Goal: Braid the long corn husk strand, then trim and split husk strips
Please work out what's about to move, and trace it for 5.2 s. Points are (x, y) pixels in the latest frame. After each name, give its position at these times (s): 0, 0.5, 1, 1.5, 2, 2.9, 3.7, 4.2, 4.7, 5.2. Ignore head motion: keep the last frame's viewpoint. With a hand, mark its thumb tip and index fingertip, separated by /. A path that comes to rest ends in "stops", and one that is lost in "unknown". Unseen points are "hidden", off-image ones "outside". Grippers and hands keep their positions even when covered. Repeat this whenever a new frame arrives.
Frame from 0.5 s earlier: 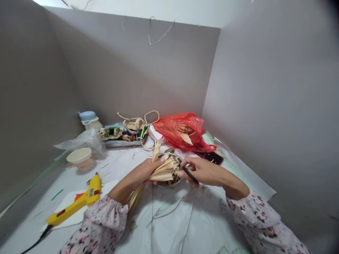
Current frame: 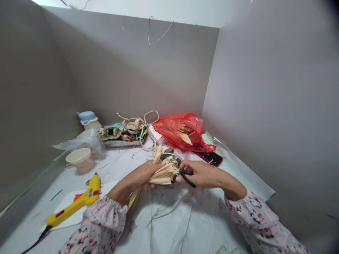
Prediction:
bundle of corn husk strips: (156, 174) (156, 174) (157, 177) (159, 178) (158, 174) (132, 169) (181, 182) (144, 174) (151, 167) (153, 203)
black-handled scissors: (185, 175) (185, 174) (188, 170) (189, 172) (190, 172) (206, 163) (198, 166) stops
metal bowl of husk scraps: (168, 169) (168, 169) (168, 169) (168, 169) (168, 169) (168, 169) (163, 169) (142, 159) (127, 160) (127, 160)
left hand: (169, 162)/(164, 178) (169, 163)/(164, 177) (171, 167)/(167, 181) (167, 169)/(164, 179) (156, 170)/(158, 171) (149, 150)/(151, 149) (177, 192)/(180, 183) (150, 172)/(150, 173) (167, 165)/(163, 166) (174, 189)/(176, 188)
right hand: (178, 182)/(180, 175) (175, 180)/(180, 178) (180, 176)/(182, 174) (182, 177)/(182, 172) (181, 177)/(184, 174) (208, 168)/(206, 162) (198, 172)/(198, 166) (196, 168)/(198, 164) (198, 164)/(197, 161) (176, 178)/(162, 168)

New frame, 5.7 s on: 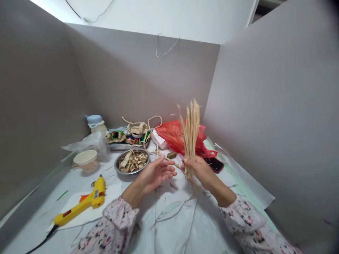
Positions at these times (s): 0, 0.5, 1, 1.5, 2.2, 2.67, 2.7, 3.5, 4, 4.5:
bundle of corn husk strips: (191, 138) (162, 153) (169, 159) (172, 165) (171, 163) (171, 164) (171, 164) (164, 165) (161, 160) (166, 162)
left hand: (165, 156)/(174, 163) (174, 164)/(174, 162) (177, 170)/(177, 165) (180, 171)/(180, 168) (182, 177)/(181, 170) (179, 181)/(179, 175) (179, 181)/(179, 175) (173, 173)/(172, 167) (173, 167)/(170, 161) (172, 169)/(176, 164)
right hand: (184, 162)/(183, 164) (170, 178)/(168, 172) (176, 173)/(171, 166) (176, 170)/(168, 174) (174, 168)/(172, 168) (171, 169)/(166, 163) (171, 169)/(166, 165) (155, 133)/(155, 133) (171, 163)/(175, 149) (178, 169)/(177, 169)

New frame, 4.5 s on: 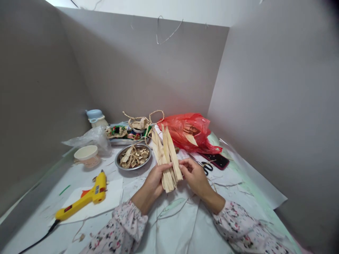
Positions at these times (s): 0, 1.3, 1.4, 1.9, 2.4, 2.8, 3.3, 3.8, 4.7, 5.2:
wide corn husk leaf: hidden hidden hidden (176, 151) (180, 149) (180, 149) (186, 148) (197, 144) (196, 136) (196, 136)
right hand: (180, 166)/(178, 166) (186, 163)/(184, 169) (188, 161)/(186, 168) (184, 164)/(183, 168) (191, 159)/(188, 161) (189, 160)/(187, 165) (188, 161)/(187, 161) (193, 159)/(191, 158) (180, 168)/(179, 158) (186, 163)/(184, 170)

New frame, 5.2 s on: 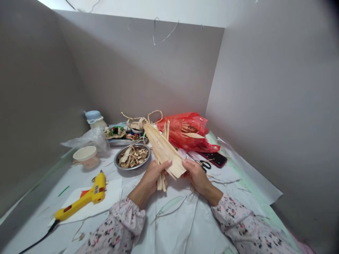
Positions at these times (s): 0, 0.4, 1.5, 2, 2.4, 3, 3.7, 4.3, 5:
bundle of corn husk strips: (164, 154) (162, 151) (162, 149) (152, 150) (164, 151) (164, 150) (168, 150) (162, 149) (169, 152)
few thin husk strips: hidden hidden hidden hidden hidden (188, 153) (187, 152) (186, 151) (181, 155)
left hand: (173, 162)/(172, 159) (172, 160)/(170, 156) (176, 161)/(179, 162) (171, 159)/(174, 159) (175, 162)/(177, 161) (175, 164)/(173, 162) (181, 170)/(177, 165) (173, 163)/(171, 159) (179, 167)/(177, 164)
right hand: (183, 161)/(182, 168) (174, 172)/(173, 169) (171, 176)/(169, 172) (168, 179)/(168, 169) (175, 168)/(175, 182) (180, 164)/(182, 164) (178, 162)/(178, 166) (184, 159)/(183, 160) (178, 164)/(180, 168)

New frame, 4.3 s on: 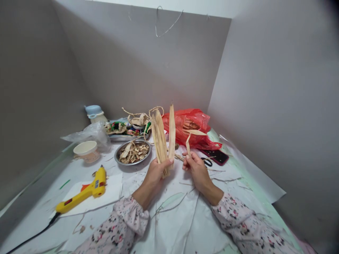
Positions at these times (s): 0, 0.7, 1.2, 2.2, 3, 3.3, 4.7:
bundle of corn husk strips: (163, 145) (170, 148) (171, 148) (167, 147) (128, 121) (166, 145) (171, 153)
few thin husk strips: (188, 147) (183, 151) (182, 159) (186, 161) (207, 143) (192, 150) hidden
left hand: (174, 159)/(172, 155) (180, 164)/(178, 160) (180, 162)/(180, 159) (178, 161)/(179, 162) (147, 140)/(145, 140) (178, 166)/(175, 165) (181, 173)/(178, 170)
right hand: (186, 155)/(184, 157) (180, 160)/(181, 164) (178, 165)/(179, 167) (186, 159)/(184, 162) (204, 149)/(206, 151) (187, 161)/(190, 159) unknown

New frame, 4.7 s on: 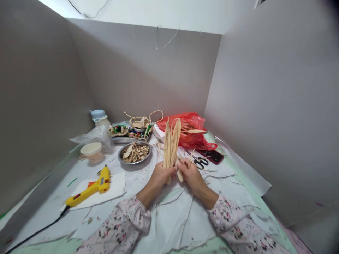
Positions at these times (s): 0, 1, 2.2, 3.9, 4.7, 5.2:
bundle of corn husk strips: (170, 151) (167, 150) (144, 149) (168, 154) stops
few thin husk strips: hidden (179, 157) (258, 141) (188, 153) stops
left hand: (178, 167)/(176, 166) (177, 166)/(175, 169) (159, 156)/(158, 159) (177, 167)/(178, 160) (177, 166)/(177, 159) (177, 166)/(179, 162)

